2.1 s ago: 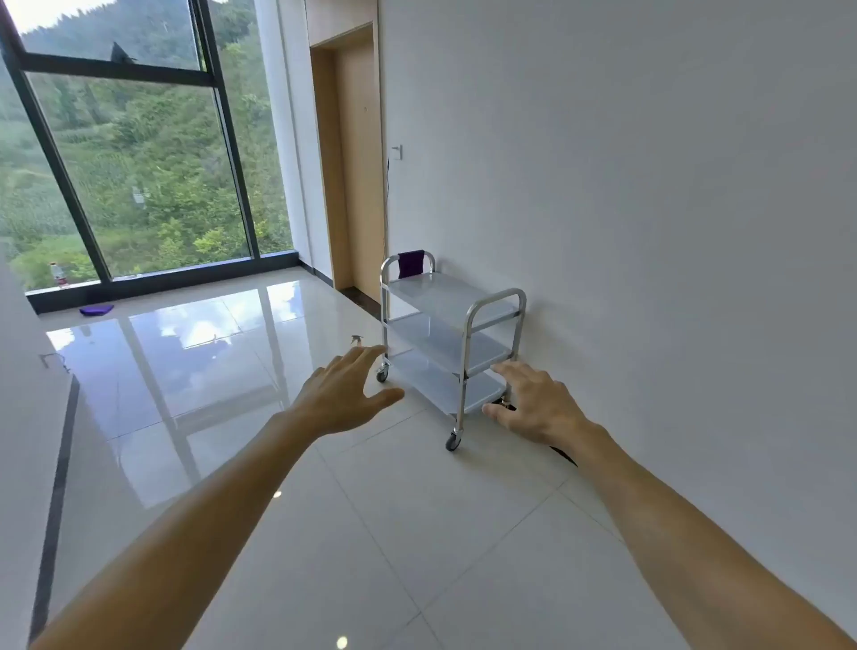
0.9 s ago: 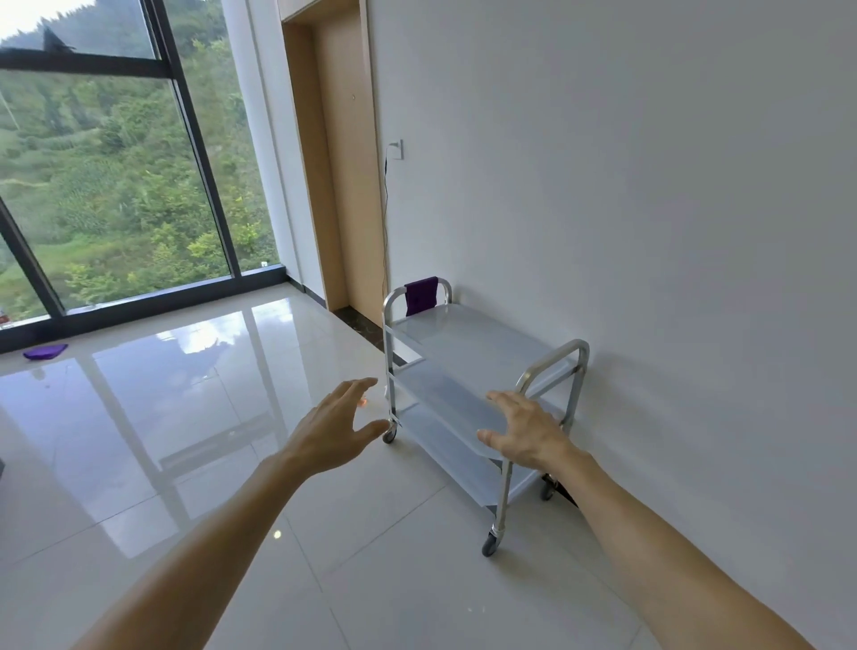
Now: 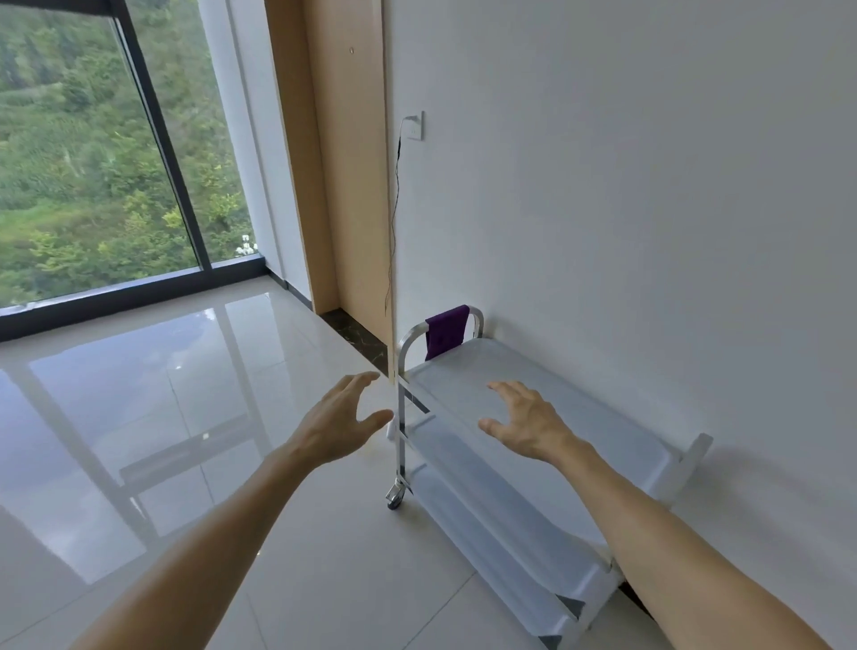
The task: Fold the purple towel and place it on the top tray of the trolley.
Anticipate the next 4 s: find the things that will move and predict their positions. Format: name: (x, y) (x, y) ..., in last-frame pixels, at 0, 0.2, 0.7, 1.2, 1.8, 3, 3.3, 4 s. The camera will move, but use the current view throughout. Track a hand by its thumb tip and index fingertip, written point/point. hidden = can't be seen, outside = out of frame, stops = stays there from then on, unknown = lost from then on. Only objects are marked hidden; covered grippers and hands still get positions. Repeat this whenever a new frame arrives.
purple towel: (446, 331) (446, 331) (446, 331) (446, 331) (449, 326) (483, 314) (490, 345) (470, 396)
left hand: (393, 412)/(379, 372) (393, 373)/(386, 343) (407, 321)/(403, 304) (418, 311)/(416, 303) (434, 315)/(436, 315) (459, 288)/(466, 286) (475, 311)/(478, 313) (440, 375)/(443, 380)
right hand: (481, 420)/(492, 382) (469, 382)/(480, 354) (462, 321)/(470, 305) (463, 304)/(470, 302) (463, 300)/(469, 307) (503, 297)/(510, 300) (516, 330)/(516, 329) (472, 403)/(473, 404)

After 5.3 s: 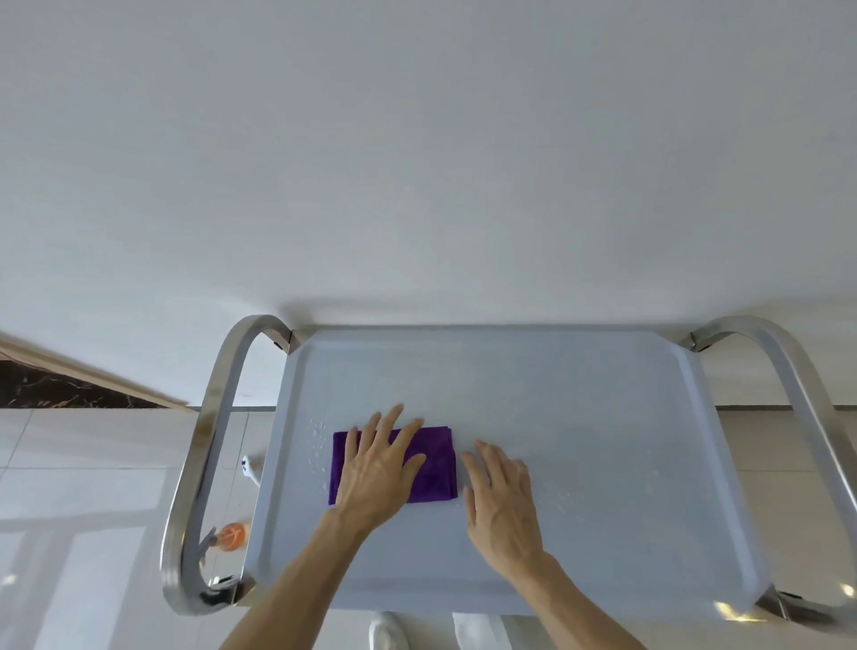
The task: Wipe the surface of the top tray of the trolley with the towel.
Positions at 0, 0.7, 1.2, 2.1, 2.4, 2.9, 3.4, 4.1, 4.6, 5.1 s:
purple towel: (395, 465) (362, 542) (361, 463) (346, 408) (350, 417) (356, 382) (367, 398) (405, 392) (405, 393) (469, 385)
left hand: (421, 456)/(419, 420) (401, 554)/(397, 505) (403, 468)/(394, 427) (383, 409)/(372, 373) (386, 418)/(374, 382) (380, 402)/(374, 367) (387, 417)/(371, 385) (432, 378)/(414, 345) (430, 378)/(412, 345) (499, 378)/(482, 339)
right hand: (471, 498)/(471, 467) (458, 481)/(465, 444) (458, 478)/(468, 440) (450, 481)/(466, 440) (451, 482)/(467, 441) (451, 479)/(465, 437) (450, 480)/(466, 439) (450, 481)/(465, 441) (562, 441)/(575, 407) (561, 438)/(574, 404)

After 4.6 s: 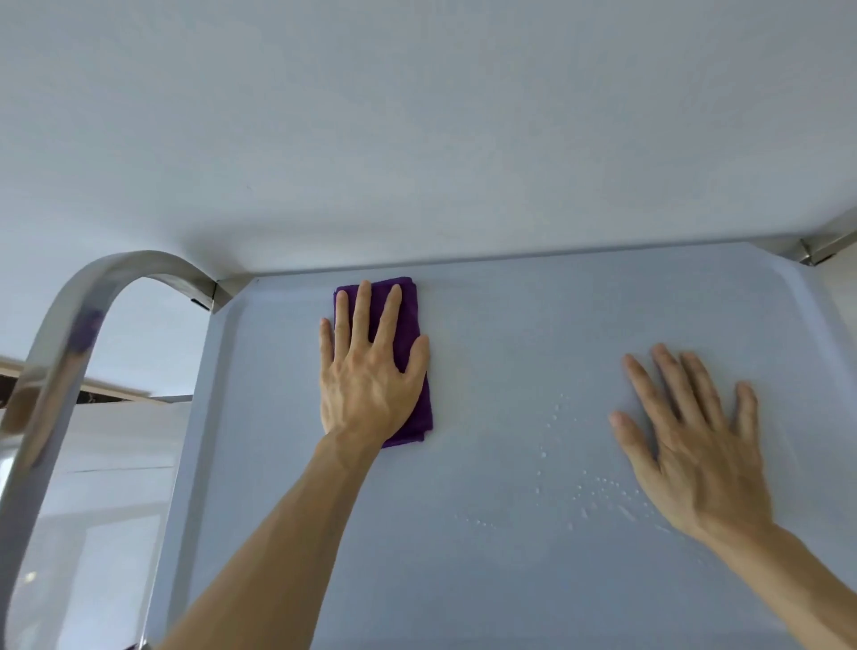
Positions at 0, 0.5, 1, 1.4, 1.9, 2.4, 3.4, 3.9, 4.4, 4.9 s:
purple towel: (383, 362) (477, 345) (365, 331) (525, 409) (448, 485) (275, 584) (632, 586) (644, 594) (685, 476) (632, 554)
left hand: (418, 338)/(389, 291) (522, 331)/(492, 275) (378, 316)/(384, 264) (549, 403)/(558, 344) (473, 476)/(461, 411) (288, 571)/(295, 493) (694, 590)/(656, 500) (508, 480)/(497, 425) stops
right hand: (624, 419)/(638, 367) (623, 415)/(637, 362) (622, 416)/(635, 362) (622, 415)/(637, 360) (626, 413)/(640, 356) (625, 415)/(636, 359) (700, 392)/(668, 359) (552, 592)/(570, 504) (702, 426)/(717, 366) (639, 489)/(646, 442)

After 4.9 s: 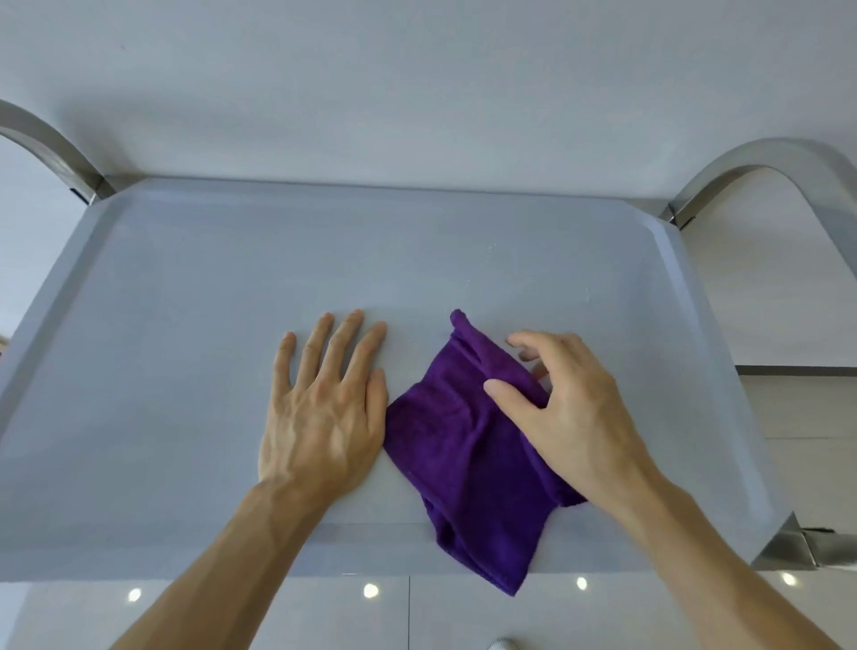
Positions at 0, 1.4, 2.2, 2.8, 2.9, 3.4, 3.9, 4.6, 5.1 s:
purple towel: (482, 449) (464, 276) (435, 285) (564, 408) (506, 495) (718, 445) (707, 421) (660, 261) (608, 269)
left hand: (371, 374)/(371, 330) (368, 373)/(370, 330) (369, 376)/(373, 331) (372, 374)/(374, 330) (373, 375)/(375, 330) (399, 384)/(395, 348) (532, 377)/(526, 336) stops
right hand: (493, 383)/(506, 344) (416, 268)/(424, 228) (397, 275)/(383, 248) (521, 387)/(512, 346) (452, 483)/(431, 434) (686, 415)/(675, 373) (672, 391)/(657, 351) (642, 244)/(641, 214) (605, 251)/(578, 209)

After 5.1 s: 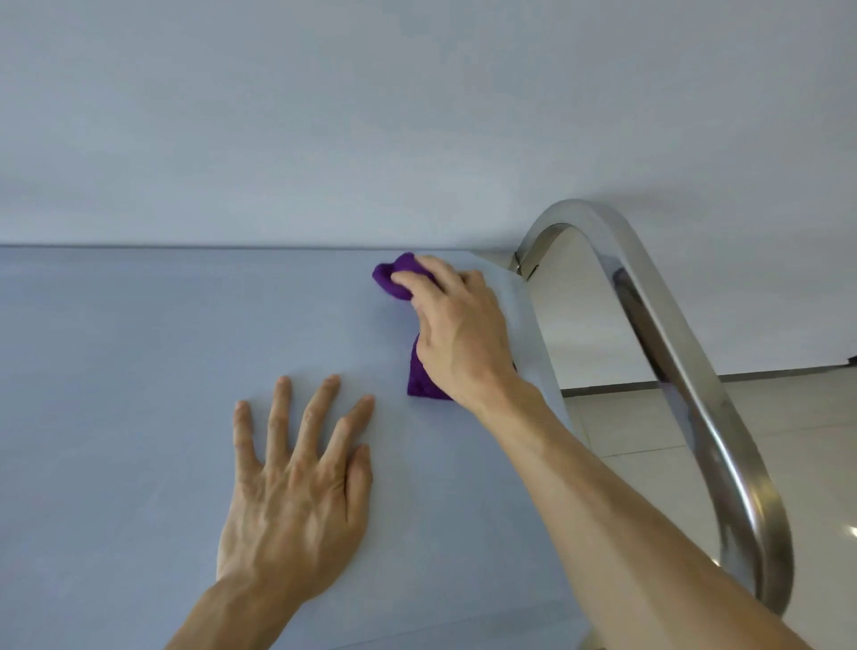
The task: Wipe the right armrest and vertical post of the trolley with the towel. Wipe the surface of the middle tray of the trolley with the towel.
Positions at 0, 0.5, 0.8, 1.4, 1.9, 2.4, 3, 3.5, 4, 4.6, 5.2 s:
purple towel: (435, 328) (621, 295) (582, 246) (692, 430) (740, 535) outside (555, 632) (582, 608) (537, 592) (601, 641) (549, 619)
left hand: (352, 456)/(355, 408) (357, 459)/(355, 411) (355, 459)/(355, 412) (358, 458)/(361, 403) (418, 512)/(445, 459) outside/(534, 599) outside/(532, 633) outside/(549, 620) outside outside outside/(406, 607)
right hand: (430, 310)/(400, 268) (598, 276)/(569, 247) (567, 218)/(537, 209) (664, 410)/(633, 359) (707, 510)/(798, 443) (652, 649)/(706, 586) (539, 615)/(590, 593) (583, 603)/(633, 565) (538, 578)/(568, 557) (596, 619)/(619, 599) (523, 616)/(538, 558)

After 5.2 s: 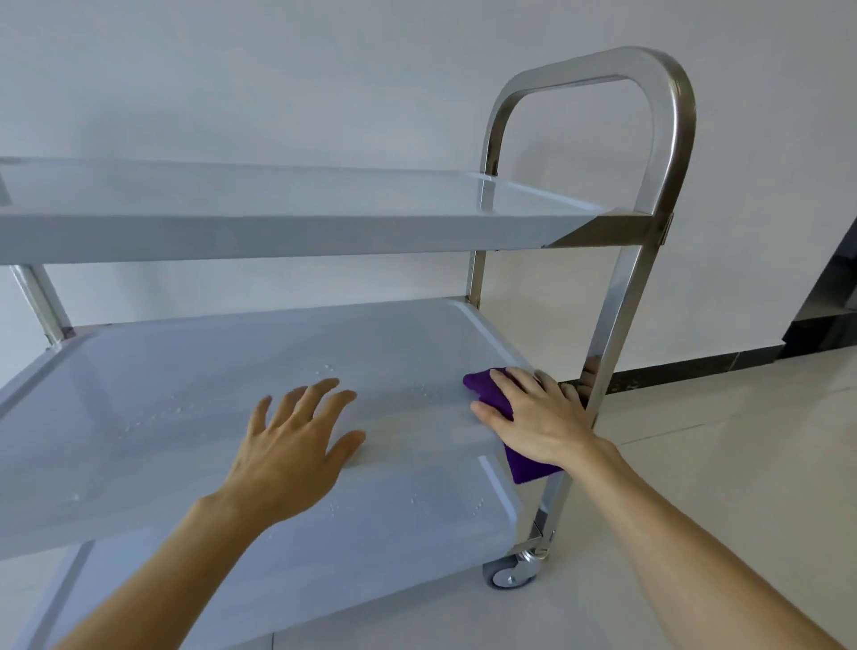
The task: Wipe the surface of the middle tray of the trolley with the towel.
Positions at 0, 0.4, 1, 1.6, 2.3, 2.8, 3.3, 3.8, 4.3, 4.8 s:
purple towel: (517, 421) (417, 438) (434, 448) (410, 432) (410, 386) (390, 350) (420, 349) (327, 478) (335, 486) (301, 497)
left hand: (356, 432)/(353, 393) (322, 461)/(327, 443) (329, 459)/(320, 462) (325, 416)/(316, 377) (324, 426)/(323, 394) (335, 432)/(331, 400) (328, 430)/(321, 399) (227, 370)/(251, 372) (391, 496)/(388, 438) (365, 570)/(326, 436)
right hand: (479, 398)/(491, 374) (385, 429)/(384, 415) (415, 430)/(409, 410) (404, 420)/(377, 400) (404, 375)/(375, 361) (374, 344)/(355, 334) (401, 342)/(385, 329) (307, 459)/(262, 451) (436, 407)/(420, 396) (435, 417)/(416, 399)

